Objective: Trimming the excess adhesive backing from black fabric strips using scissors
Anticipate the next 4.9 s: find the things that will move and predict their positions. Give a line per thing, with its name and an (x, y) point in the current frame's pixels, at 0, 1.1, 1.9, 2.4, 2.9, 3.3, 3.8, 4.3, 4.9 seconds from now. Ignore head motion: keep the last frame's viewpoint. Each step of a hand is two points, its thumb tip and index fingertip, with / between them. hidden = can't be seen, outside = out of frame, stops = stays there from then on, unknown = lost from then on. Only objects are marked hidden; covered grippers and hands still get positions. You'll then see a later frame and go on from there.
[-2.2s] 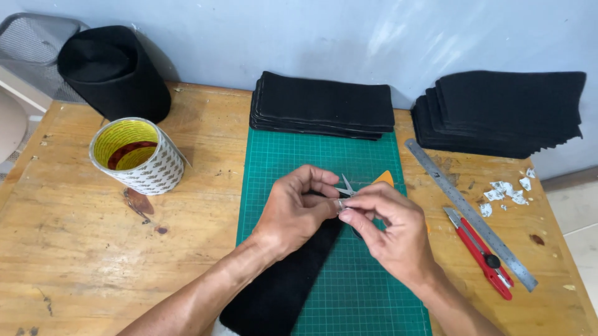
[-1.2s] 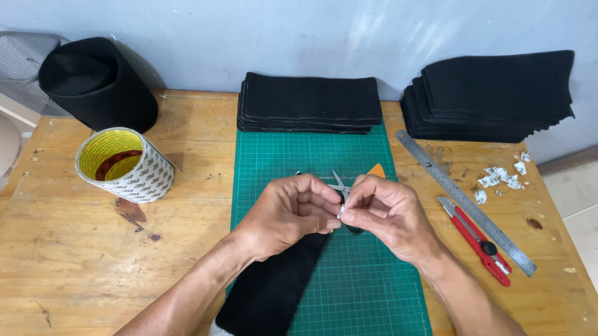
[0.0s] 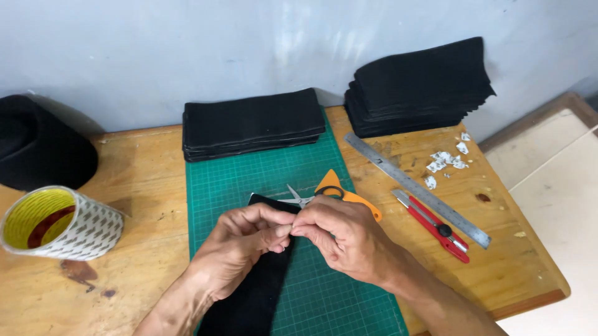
black fabric strip with white backing: (257, 280) (251, 277) (246, 277) (247, 275) (252, 283) (263, 284) (273, 298) (279, 279) (253, 248)
black-handled scissors: (302, 201) (302, 201) (302, 201) (317, 215) (307, 186) (333, 150) (302, 192) (339, 165) (352, 177)
left hand: (287, 231)/(295, 222) (265, 231)/(246, 204) (256, 211)/(239, 206) (251, 212)/(241, 201) (265, 224)/(255, 209) (269, 227)/(261, 213) (289, 244)/(284, 230) (267, 240)/(293, 198) (320, 280)/(310, 212)
right hand: (296, 224)/(298, 229) (446, 154)/(442, 157) (318, 230)/(327, 195) (320, 226)/(326, 216) (311, 213)/(312, 196) (335, 180)/(340, 155) (303, 228)/(306, 188) (328, 200)/(326, 172) (327, 214)/(357, 185)

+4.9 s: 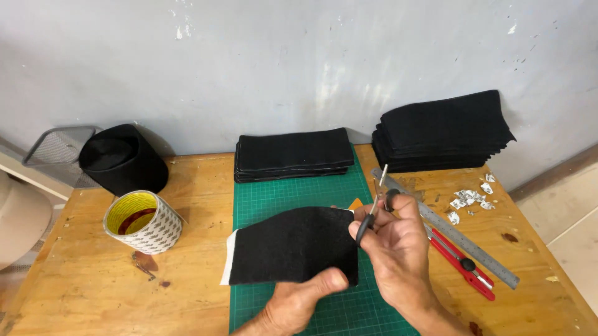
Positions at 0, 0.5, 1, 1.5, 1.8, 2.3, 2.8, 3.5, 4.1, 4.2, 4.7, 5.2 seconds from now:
black fabric strip with white backing: (292, 246) (266, 278) (283, 287) (285, 292) (281, 294) (279, 290) (279, 281) (271, 270) (254, 268) (252, 270) (250, 266) (254, 259)
black-handled scissors: (377, 200) (388, 260) (375, 299) (379, 305) (378, 304) (375, 304) (376, 308) (375, 312) (363, 316) stops
left hand: (345, 272)/(340, 222) (331, 267)/(335, 260) (351, 291)/(351, 269) (357, 295)/(340, 258) (356, 297)/(340, 264) (352, 294)/(342, 262) (344, 297)/(338, 266) (337, 298)/(346, 292) (340, 289)/(333, 291) (340, 286)/(324, 294) (342, 286)/(321, 307) (340, 286)/(335, 306)
right hand: (354, 227)/(380, 205) (370, 284)/(371, 274) (381, 331)/(348, 267) (377, 333)/(345, 275) (372, 330)/(342, 290) (370, 331)/(354, 325) outside/(352, 324) outside outside outside outside (364, 335)/outside

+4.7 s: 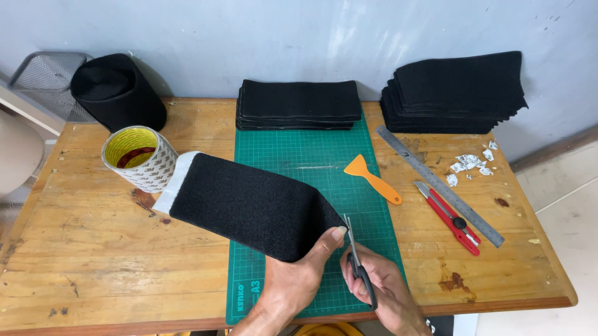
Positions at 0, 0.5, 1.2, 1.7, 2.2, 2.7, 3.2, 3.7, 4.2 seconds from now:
black fabric strip with white backing: (250, 205) (256, 198) (254, 194) (257, 193) (261, 194) (260, 192) (259, 194) (279, 210) (281, 201)
black-handled scissors: (355, 257) (355, 256) (355, 255) (354, 253) (354, 254) (354, 254) (363, 248) (369, 195) (421, 173)
left hand: (338, 230)/(317, 246) (338, 228)/(332, 245) (334, 226)/(329, 244) (335, 226)/(329, 242) (335, 227)/(330, 241) (335, 226)/(329, 241) (334, 225)/(328, 242) (337, 229)/(334, 220) (339, 217)/(317, 194)
right hand: (354, 280)/(352, 290) (356, 273)/(360, 292) (349, 275)/(355, 288) (357, 271)/(359, 287) (354, 271)/(358, 287) (352, 269)/(359, 287) (361, 265)/(368, 287) (358, 222)/(377, 201) (396, 195)/(412, 182)

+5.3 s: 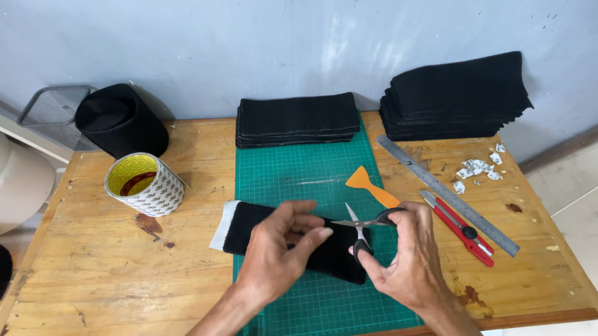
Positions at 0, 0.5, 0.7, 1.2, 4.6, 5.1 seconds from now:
black-handled scissors: (360, 225) (351, 240) (353, 250) (352, 250) (423, 216) (427, 215)
left hand: (326, 232)/(317, 206) (340, 236)/(334, 198) (340, 248)/(341, 215) (336, 250)/(337, 224) unknown
right hand: (357, 248)/(387, 220) (358, 258)/(382, 229) (361, 263)/(385, 233) (359, 250)/(385, 238) (394, 222)/(431, 196) (396, 219)/(430, 200)

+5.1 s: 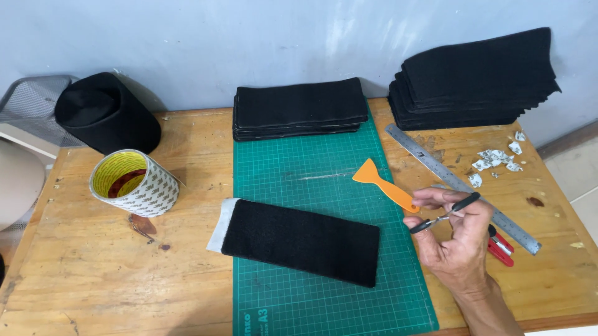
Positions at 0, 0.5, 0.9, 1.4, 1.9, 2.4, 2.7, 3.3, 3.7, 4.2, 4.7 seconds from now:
black fabric strip with white backing: (295, 242) (295, 242) (283, 232) (323, 242) (313, 236) (323, 242) (326, 243) (327, 243) (326, 244) (324, 243) (307, 257)
black-handled scissors: (443, 217) (453, 201) (480, 198) (419, 188) (424, 214) (394, 226) (395, 226) (395, 224) (395, 224) (395, 224) (389, 196)
right hand: (408, 220)/(447, 200) (426, 205)/(454, 199) (448, 200)/(469, 188) (395, 213)/(431, 193) (404, 237)/(398, 227) (385, 244)/(376, 253) (394, 252)/(377, 254) (397, 253)/(379, 253) (389, 248)/(378, 254) (391, 253)/(380, 256) (377, 228)/(398, 199)

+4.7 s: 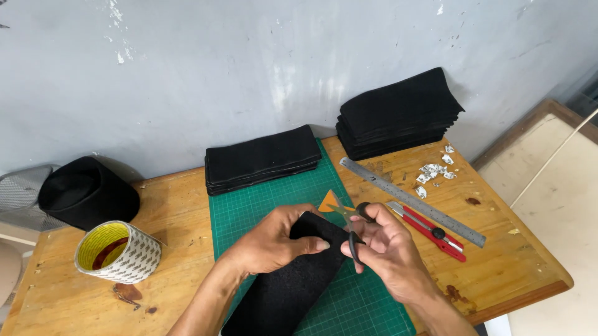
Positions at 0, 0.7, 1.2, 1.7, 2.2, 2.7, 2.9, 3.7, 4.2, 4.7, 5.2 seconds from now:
black fabric strip with white backing: (285, 285) (341, 154) (269, 216) (262, 205) (254, 206) (251, 205) (248, 206) (257, 204) (255, 204) (247, 215) (251, 213)
black-handled scissors: (349, 218) (427, 146) (353, 191) (351, 233) (343, 234) (338, 231) (338, 233) (340, 233) (340, 233) (363, 184) (369, 182)
left hand: (329, 245)/(324, 238) (251, 197)/(254, 213) (340, 213)/(352, 227) (329, 205)/(333, 210) (323, 201)/(327, 203) (322, 200)/(322, 199) (321, 202)/(321, 200) (325, 204)/(325, 202) (324, 204)/(326, 204) (331, 207)/(336, 217) (331, 207)/(334, 225)
right hand: (345, 248)/(357, 219) (407, 161)/(418, 156) (344, 217)/(349, 197) (342, 259)/(340, 256) (337, 257)/(342, 264) (333, 254)/(336, 262) (337, 251)/(334, 262) (338, 249)/(335, 261) (337, 249)/(335, 262) (345, 218)/(373, 194) (345, 211)/(371, 190)

